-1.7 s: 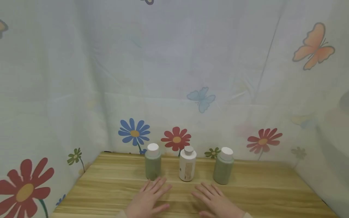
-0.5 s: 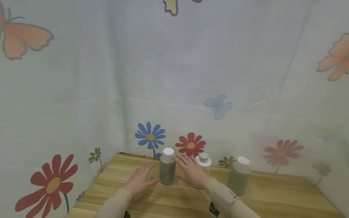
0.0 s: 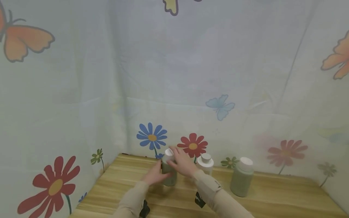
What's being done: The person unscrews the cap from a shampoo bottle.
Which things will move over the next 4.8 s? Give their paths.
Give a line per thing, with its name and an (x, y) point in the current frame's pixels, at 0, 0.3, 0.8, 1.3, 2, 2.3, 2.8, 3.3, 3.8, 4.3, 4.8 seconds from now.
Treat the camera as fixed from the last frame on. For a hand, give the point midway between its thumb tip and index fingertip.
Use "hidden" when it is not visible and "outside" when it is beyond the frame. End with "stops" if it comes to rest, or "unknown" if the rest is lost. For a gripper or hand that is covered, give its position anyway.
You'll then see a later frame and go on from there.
green shampoo bottle: (170, 171) (170, 171) (169, 173) (170, 190) (183, 209) (184, 211) (184, 211) (185, 213) (184, 213) (184, 216) (184, 216)
white bottle cap: (170, 153) (169, 153) (170, 155) (177, 173) (193, 196) (195, 201) (197, 201) (195, 206) (196, 203) (194, 207) (194, 207)
left hand: (166, 164) (168, 163) (169, 165) (171, 185) (184, 206) (185, 206) (186, 207) (187, 208) (186, 209) stops
right hand: (165, 153) (164, 151) (163, 154) (170, 172) (182, 196) (185, 201) (185, 198) (188, 206) (185, 199) (186, 204) (184, 205)

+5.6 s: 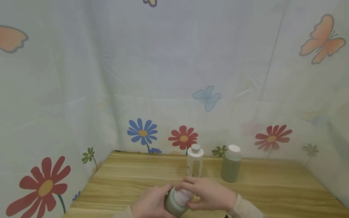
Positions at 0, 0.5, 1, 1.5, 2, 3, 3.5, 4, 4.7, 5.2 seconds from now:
green shampoo bottle: (175, 204) (177, 205) (176, 204) (175, 205) (175, 204) (175, 204) (153, 199) (125, 204) (108, 207) (108, 208)
white bottle cap: (184, 196) (184, 197) (184, 193) (183, 196) (183, 196) (186, 193) (176, 193) (151, 209) (137, 217) (137, 217)
left hand: (175, 201) (176, 201) (176, 202) (175, 203) (176, 199) (175, 201) (157, 196) (129, 196) (111, 198) (111, 198)
right hand: (177, 195) (176, 198) (176, 192) (177, 198) (174, 199) (179, 193) (167, 191) (147, 204) (131, 213) (131, 212)

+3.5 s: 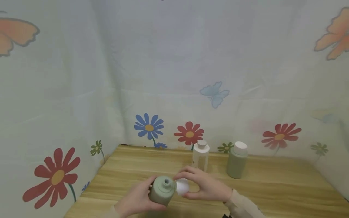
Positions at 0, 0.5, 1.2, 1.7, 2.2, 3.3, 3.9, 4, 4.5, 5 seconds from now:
green shampoo bottle: (162, 192) (135, 195) (119, 198) (118, 198) (117, 195) stops
white bottle cap: (182, 187) (157, 202) (143, 209) (143, 209) (143, 209) hidden hidden hidden hidden hidden
white shampoo bottle: (200, 159) (200, 159) (200, 159) (200, 159) (200, 159) (200, 163) (200, 162) (200, 162) (198, 160) (193, 179)
small gray bottle cap: (202, 144) (202, 144) (202, 144) (202, 144) (202, 144) (202, 144) (202, 147) (202, 147) (204, 144) (204, 164)
left hand: (163, 190) (136, 189) (119, 190) (118, 190) (115, 164) (195, 153) (198, 153) (199, 154) (200, 154) (199, 175)
right hand: (174, 185) (154, 197) (138, 204) (138, 204) (154, 194) (202, 147) (194, 145) (194, 145) (194, 145) (194, 165)

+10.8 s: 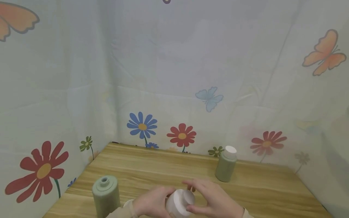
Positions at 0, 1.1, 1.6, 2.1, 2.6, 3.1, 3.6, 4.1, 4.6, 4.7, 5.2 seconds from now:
right hand: (181, 193) (180, 197) (179, 197) (178, 198) (177, 196) (178, 199) (182, 201) (180, 201) (179, 197) (179, 198) (184, 202)

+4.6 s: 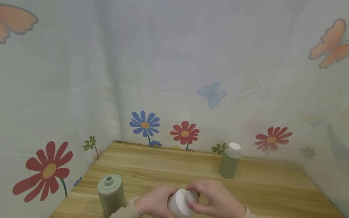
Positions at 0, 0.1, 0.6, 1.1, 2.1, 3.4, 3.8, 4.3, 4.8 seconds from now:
small gray bottle cap: (191, 197) (191, 198) (193, 199) (193, 198) (200, 197) outside outside outside hidden
left hand: (178, 207) (178, 207) (179, 207) (179, 208) (176, 201) (176, 195) (176, 195) (180, 183) (232, 199)
right hand: (183, 195) (183, 196) (188, 200) (183, 195) (194, 196) outside outside (202, 208) (221, 187)

